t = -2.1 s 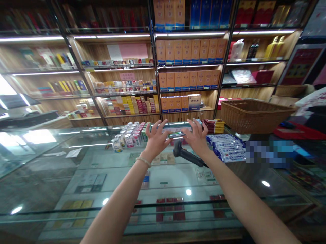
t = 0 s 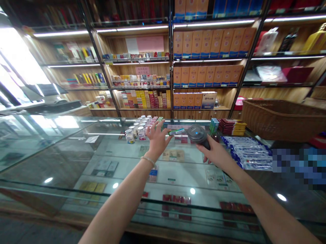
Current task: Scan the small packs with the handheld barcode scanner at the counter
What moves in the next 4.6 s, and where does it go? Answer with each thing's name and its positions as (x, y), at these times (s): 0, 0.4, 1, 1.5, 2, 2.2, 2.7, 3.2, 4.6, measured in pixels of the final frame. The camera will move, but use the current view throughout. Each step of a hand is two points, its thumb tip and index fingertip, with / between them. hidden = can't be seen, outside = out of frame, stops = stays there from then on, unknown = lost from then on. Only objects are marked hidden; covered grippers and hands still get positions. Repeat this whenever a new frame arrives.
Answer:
black handheld barcode scanner: (199, 137) (188, 146) (189, 146) (189, 144) (195, 144) (193, 147) (193, 150) (194, 154) (194, 154)
left hand: (171, 136)/(170, 132) (171, 136)/(170, 132) (171, 136)/(171, 132) (172, 135)/(171, 132) (172, 135)/(170, 132) (171, 136)/(170, 132) (172, 136)/(171, 133) (173, 136)/(172, 132) (177, 139)/(175, 138)
right hand: (196, 145)/(196, 141) (187, 157)/(188, 148) (188, 158)/(188, 146) (187, 156)/(190, 146) (195, 152)/(198, 144) (194, 154)/(196, 148) (191, 158)/(195, 151) (189, 135)/(191, 127) (185, 131)/(186, 131)

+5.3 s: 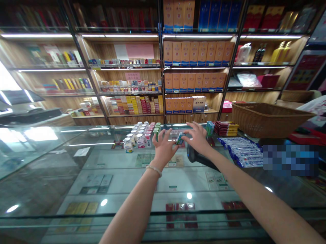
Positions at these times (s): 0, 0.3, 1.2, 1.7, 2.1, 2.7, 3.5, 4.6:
small green and blue gum pack: (180, 139) (172, 137) (167, 135) (165, 132) (164, 131) (164, 128) stops
left hand: (178, 146)/(177, 145) (171, 144)/(170, 144) (167, 144)/(164, 136) (170, 146)/(165, 136) (170, 147)/(165, 136) (170, 146)/(165, 137) (169, 147)/(166, 137) (174, 136)/(171, 128)
right hand: (182, 136)/(182, 135) (174, 133)/(176, 134) (167, 132)/(169, 132) (165, 130)/(166, 129) (164, 128)/(165, 127) (163, 126)/(165, 125) (164, 127)/(163, 121) (184, 131)/(181, 120)

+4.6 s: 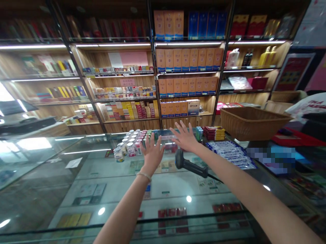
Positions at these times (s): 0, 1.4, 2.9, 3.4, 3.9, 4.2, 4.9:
small green and blue gum pack: hidden (200, 130) (201, 129) (195, 131) (177, 140) (172, 145) (172, 147)
left hand: (163, 145)/(160, 137) (199, 133)/(196, 124) (200, 133)/(201, 132) (193, 128)/(193, 126) (174, 138)/(176, 135) (169, 142)/(171, 139) (168, 150)/(168, 144)
right hand: (172, 139)/(170, 128) (203, 134)/(202, 121) (204, 133)/(203, 131) (196, 128)/(196, 126) (180, 137)/(180, 135) (175, 141)/(175, 139) (175, 144)/(174, 144)

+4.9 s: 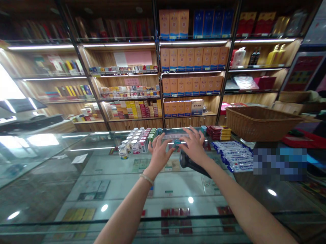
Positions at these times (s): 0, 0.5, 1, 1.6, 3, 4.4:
black handheld barcode scanner: (190, 163) (190, 163) (190, 163) (190, 163) (187, 158) (181, 154)
small green and blue gum pack: (176, 144) (177, 144) (177, 146) (177, 146) (171, 142) (170, 142)
left hand: (172, 148)/(172, 142) (172, 149)/(172, 147) (170, 145)/(171, 148) (174, 150)/(170, 139) (166, 147)/(165, 144) (165, 147)/(164, 144)
right hand: (180, 142)/(179, 142) (181, 141)/(182, 141) (185, 144)/(180, 140) (185, 142)/(182, 139) (187, 168)/(189, 157) (182, 167)/(182, 156)

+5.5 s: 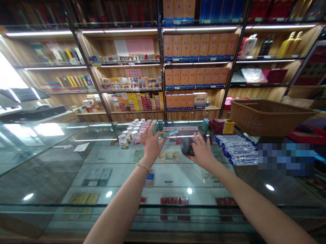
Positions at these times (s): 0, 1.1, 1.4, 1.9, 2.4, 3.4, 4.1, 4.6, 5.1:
small green and blue gum pack: (170, 134) (174, 134) (175, 135) (175, 136) (174, 135) (171, 136) (161, 139) (162, 139) (161, 135)
left hand: (165, 138)/(164, 135) (168, 139)/(168, 136) (170, 140)/(169, 136) (170, 141)/(170, 137) (173, 141)/(171, 139) (168, 143)/(167, 139) (156, 138)/(157, 136) (158, 139)/(158, 136) (157, 140)/(158, 133)
right hand: (187, 155)/(191, 148) (181, 134)/(181, 134) (181, 134)/(181, 134) (178, 134)/(182, 135) (176, 136)/(179, 130) (171, 132)/(172, 131) (161, 134)/(161, 134) (162, 137)/(164, 134) (162, 133)/(163, 132)

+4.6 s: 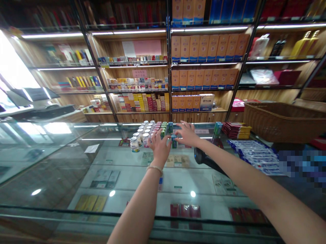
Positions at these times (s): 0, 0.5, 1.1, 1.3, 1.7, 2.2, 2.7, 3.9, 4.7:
small green and blue gum pack: (174, 141) (173, 137) (170, 132) (170, 131) (170, 130) (170, 129) (170, 129) hidden hidden
left hand: (170, 142)/(171, 138) (169, 142)/(170, 135) (169, 141)/(171, 136) (170, 142)/(171, 137) (168, 129)/(168, 122) (166, 127)/(167, 125) (167, 126)/(167, 124) (180, 126)/(177, 120) (204, 130)/(201, 124)
right hand: (175, 139)/(176, 137) (173, 136)/(175, 134) (172, 129)/(172, 128) (171, 129)/(172, 127) (173, 129)/(173, 122) (172, 129)/(173, 126) (172, 127)/(172, 125) (188, 126)/(187, 118) (218, 133)/(215, 128)

